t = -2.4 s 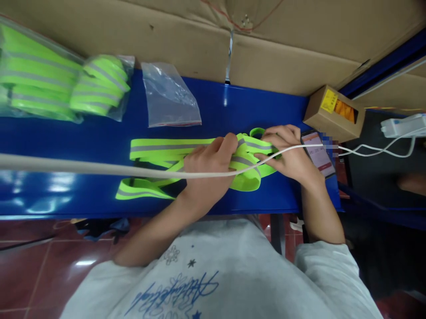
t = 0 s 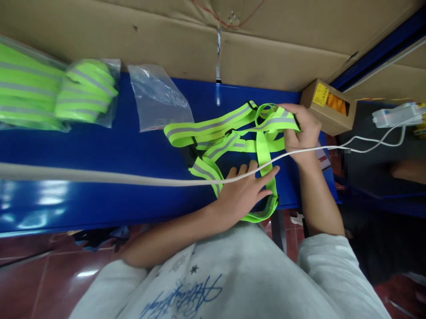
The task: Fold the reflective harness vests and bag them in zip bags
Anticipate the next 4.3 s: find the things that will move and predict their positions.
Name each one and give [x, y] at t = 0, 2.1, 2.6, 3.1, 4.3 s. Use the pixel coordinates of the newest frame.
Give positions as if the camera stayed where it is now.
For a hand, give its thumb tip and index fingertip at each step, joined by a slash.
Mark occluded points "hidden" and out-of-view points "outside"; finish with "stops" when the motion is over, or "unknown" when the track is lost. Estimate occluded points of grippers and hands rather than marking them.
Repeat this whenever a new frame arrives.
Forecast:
neon reflective harness vest: [233, 146] [198, 143] [206, 143] [221, 146] [221, 145]
right hand: [288, 123]/[275, 108] [281, 120]/[280, 120] [281, 130]/[282, 111] [304, 97]/[303, 79] [246, 124]/[236, 124]

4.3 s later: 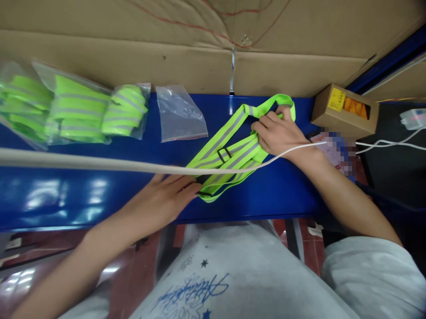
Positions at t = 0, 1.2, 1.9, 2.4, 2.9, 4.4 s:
neon reflective harness vest: [234, 152] [242, 148] [238, 151] [234, 149] [228, 153] [221, 158]
left hand: [190, 192]/[200, 192] [206, 202]/[213, 192] [204, 216]/[206, 200] [206, 219]/[207, 197] [203, 219]/[212, 207] [216, 219]/[221, 214]
right hand: [258, 132]/[248, 132] [243, 179]/[243, 182] [229, 196]/[230, 191] [221, 224]/[213, 204] [235, 215]/[222, 206] [215, 153]/[217, 148]

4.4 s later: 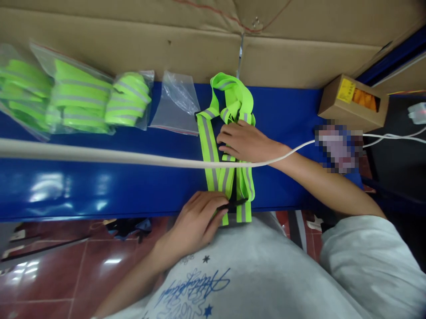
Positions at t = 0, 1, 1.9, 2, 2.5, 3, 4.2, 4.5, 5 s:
neon reflective harness vest: [228, 149] [232, 146] [232, 139] [231, 140] [231, 149] [235, 153] [231, 158] [228, 155] [226, 144]
left hand: [224, 209]/[228, 204] [227, 206]/[232, 201] [232, 221]/[230, 191] [229, 221]/[231, 193] [228, 121]/[225, 89] [227, 94]/[218, 85] [220, 102]/[229, 103] [253, 173]/[262, 162] [249, 165]/[250, 161]
right hand: [222, 144]/[223, 140] [202, 141]/[212, 137] [236, 208]/[236, 187] [235, 214]/[233, 192] [236, 214]/[233, 190] [246, 215]/[242, 194] [244, 223]/[242, 194] [246, 220]/[244, 195] [244, 198]/[246, 195]

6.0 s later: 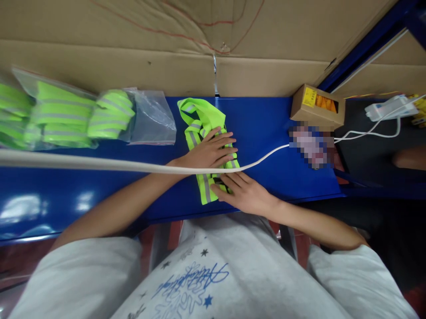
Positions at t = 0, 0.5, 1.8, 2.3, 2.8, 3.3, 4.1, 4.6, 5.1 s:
neon reflective harness vest: [208, 147] [209, 149] [206, 143] [208, 146] [213, 146] [217, 139] [224, 159] [226, 149] [225, 158]
left hand: [231, 158]/[237, 152] [226, 149]/[233, 146] [223, 138]/[227, 127] [204, 165]/[202, 160] [212, 175]/[208, 157] [213, 149]/[211, 141] [219, 178]/[218, 163] [219, 151]/[215, 149] [225, 166]/[220, 140]
right hand: [223, 194]/[212, 186] [214, 172]/[217, 173] [210, 170]/[210, 171] [206, 158]/[211, 153] [221, 171]/[217, 155] [222, 144]/[221, 139] [229, 188]/[224, 159] [221, 154]/[227, 145] [220, 159]/[223, 153]

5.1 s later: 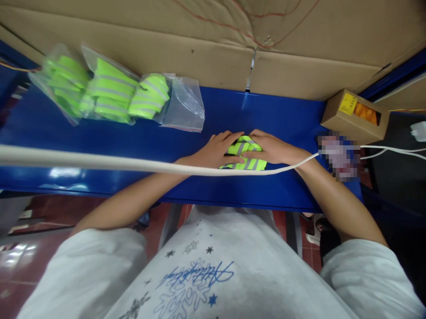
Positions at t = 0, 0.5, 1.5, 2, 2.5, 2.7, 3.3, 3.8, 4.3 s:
neon reflective harness vest: [245, 153] [251, 143] [238, 125] [252, 139] [257, 127] [246, 125] [252, 135] [256, 141] [259, 143]
left hand: [244, 162]/[243, 135] [236, 149]/[247, 127] [201, 118]/[216, 111] [242, 157]/[241, 134] [215, 128]/[227, 131] [215, 132]/[219, 137] [234, 147]/[241, 143] [234, 149]/[238, 137] [228, 139]/[227, 130]
right hand: [241, 154]/[244, 148] [252, 145]/[248, 135] [267, 144]/[268, 142] [255, 143]/[271, 133] [298, 116]/[318, 103] [282, 125]/[296, 101] [245, 158]/[239, 147] [247, 152]/[246, 140] [267, 135]/[266, 128]

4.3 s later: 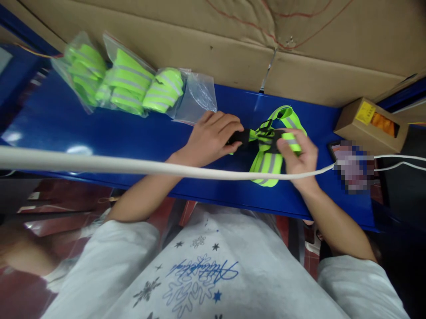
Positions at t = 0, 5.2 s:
neon reflective harness vest: [272, 146] [235, 166]
left hand: [241, 140]/[240, 130] [184, 27]/[184, 45]
right hand: [281, 139]/[281, 132] [392, 71]/[357, 62]

